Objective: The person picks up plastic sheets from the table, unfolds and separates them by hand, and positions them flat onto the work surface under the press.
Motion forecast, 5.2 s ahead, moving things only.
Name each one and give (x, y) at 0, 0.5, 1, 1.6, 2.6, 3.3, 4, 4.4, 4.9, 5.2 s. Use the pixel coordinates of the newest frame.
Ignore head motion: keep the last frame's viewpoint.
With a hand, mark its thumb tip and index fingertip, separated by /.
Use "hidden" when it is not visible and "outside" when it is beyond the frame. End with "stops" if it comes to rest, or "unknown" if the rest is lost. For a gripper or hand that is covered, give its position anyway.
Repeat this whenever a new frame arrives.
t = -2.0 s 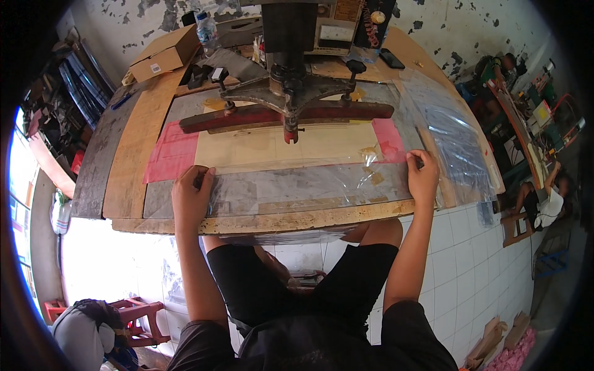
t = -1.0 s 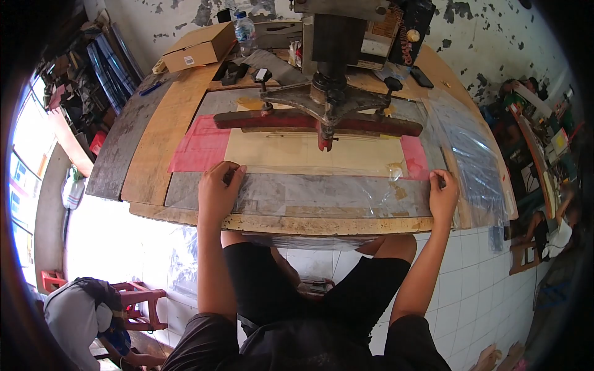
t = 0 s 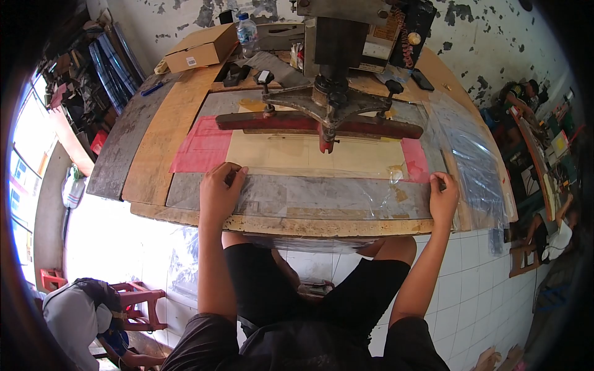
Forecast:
clear plastic sheet: (334, 202) (334, 202) (334, 203) (334, 203) (332, 210) (326, 274) (327, 293) (335, 293) (316, 311) (320, 306)
left hand: (244, 170)/(239, 173) (244, 170)/(238, 173) (244, 170)/(238, 173) (244, 170)/(238, 173) (231, 182)/(237, 196) (272, 254)/(301, 254) (291, 276)/(301, 274) (307, 272)/(302, 267) (323, 292)/(317, 277) (315, 288)/(321, 274)
right hand: (434, 176)/(435, 175) (434, 176)/(435, 176) (434, 176)/(435, 175) (434, 176)/(435, 175) (441, 175)/(443, 173) (320, 300)/(337, 275) (380, 294)/(373, 296) (389, 272)/(386, 263) (326, 283)/(326, 266) (336, 275)/(334, 265)

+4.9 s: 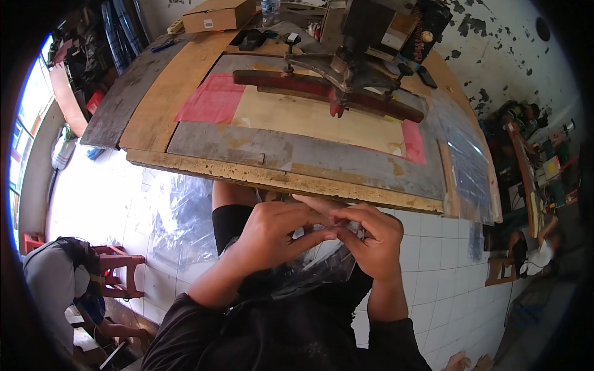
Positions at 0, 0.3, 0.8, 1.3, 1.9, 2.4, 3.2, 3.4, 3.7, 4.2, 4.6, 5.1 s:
clear plastic sheet: (320, 260) (325, 255) (326, 254) (326, 246) (319, 241) (325, 185) (320, 177) (320, 180) (321, 179) (320, 182) stops
left hand: (328, 239)/(326, 222) (321, 234)/(330, 218) (319, 228)/(322, 209) (310, 224)/(307, 220) (303, 221)/(295, 209) (266, 143)/(263, 129) (267, 137)/(267, 117) (265, 135)/(264, 117) (263, 132)/(264, 117) (262, 133)/(264, 121) (267, 135)/(264, 120) (269, 136)/(265, 121)
right hand: (331, 231)/(335, 210) (342, 224)/(342, 212) (336, 226)/(337, 213) (355, 206)/(348, 203) (371, 195)/(364, 194) (406, 154)/(401, 156) (390, 146)/(386, 151) stops

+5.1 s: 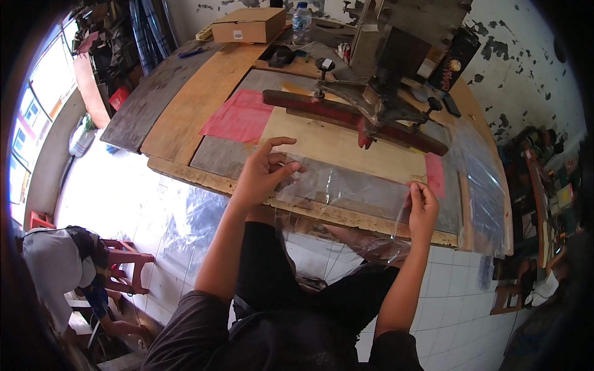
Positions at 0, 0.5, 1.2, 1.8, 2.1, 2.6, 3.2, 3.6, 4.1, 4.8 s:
clear plastic sheet: (343, 215) (341, 215) (341, 219) (347, 217) (350, 215) (350, 216) (352, 220) (355, 223) (356, 223) (351, 218)
left hand: (297, 164)/(294, 148) (298, 166)/(294, 149) (295, 169)/(293, 152) (290, 163)/(286, 144) (277, 144)/(272, 123) (268, 140)/(260, 115) (255, 147)/(247, 120) (254, 150)/(246, 124) (255, 150)/(248, 125) (275, 152)/(270, 132)
right hand: (414, 184)/(407, 186) (414, 184)/(408, 185) (376, 209)/(380, 196) (427, 204)/(430, 202) (444, 190)/(446, 188) (458, 171)/(457, 172) (456, 183)/(459, 183) (455, 189)/(469, 174) (458, 190)/(465, 172) (446, 177)/(448, 163)

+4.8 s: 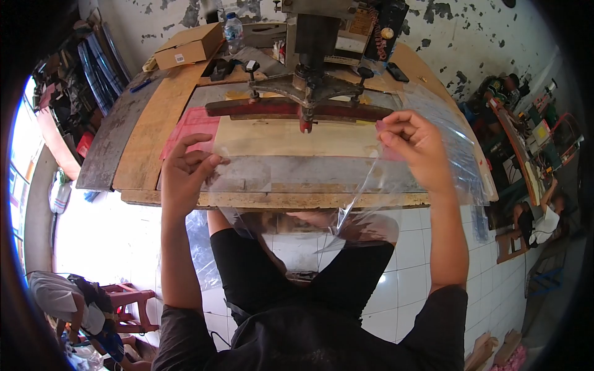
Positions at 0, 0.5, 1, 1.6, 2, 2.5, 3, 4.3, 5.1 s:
clear plastic sheet: (297, 197) (307, 198) (302, 189) (304, 188) (304, 186) (306, 176) (303, 172) (304, 170) (307, 185)
left hand: (217, 154)/(211, 139) (253, 143)/(249, 130) (253, 144)/(256, 138) (251, 145)/(255, 139) (258, 158)/(258, 140) (259, 151)/(259, 131) stops
right hand: (384, 135)/(384, 122) (355, 138)/(358, 133) (355, 138)/(353, 133) (353, 136)/(354, 133) (354, 150)/(355, 139) (353, 142)/(355, 134) stops

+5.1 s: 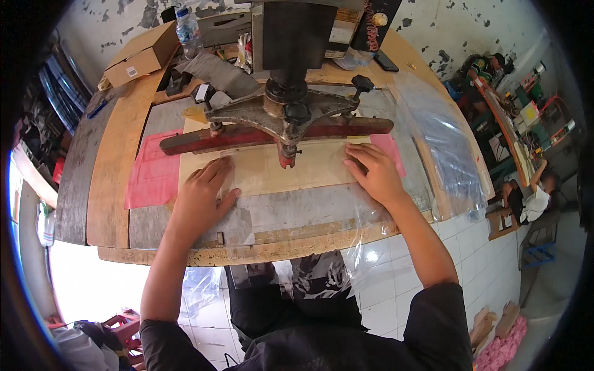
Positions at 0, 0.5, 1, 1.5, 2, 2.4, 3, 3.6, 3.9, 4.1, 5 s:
right hand: (348, 163)/(350, 152) (349, 164)/(350, 152) (348, 165)/(351, 153) (349, 164)/(351, 153) (353, 170)/(352, 156) (371, 208)/(372, 191) (375, 205)/(376, 194) stops

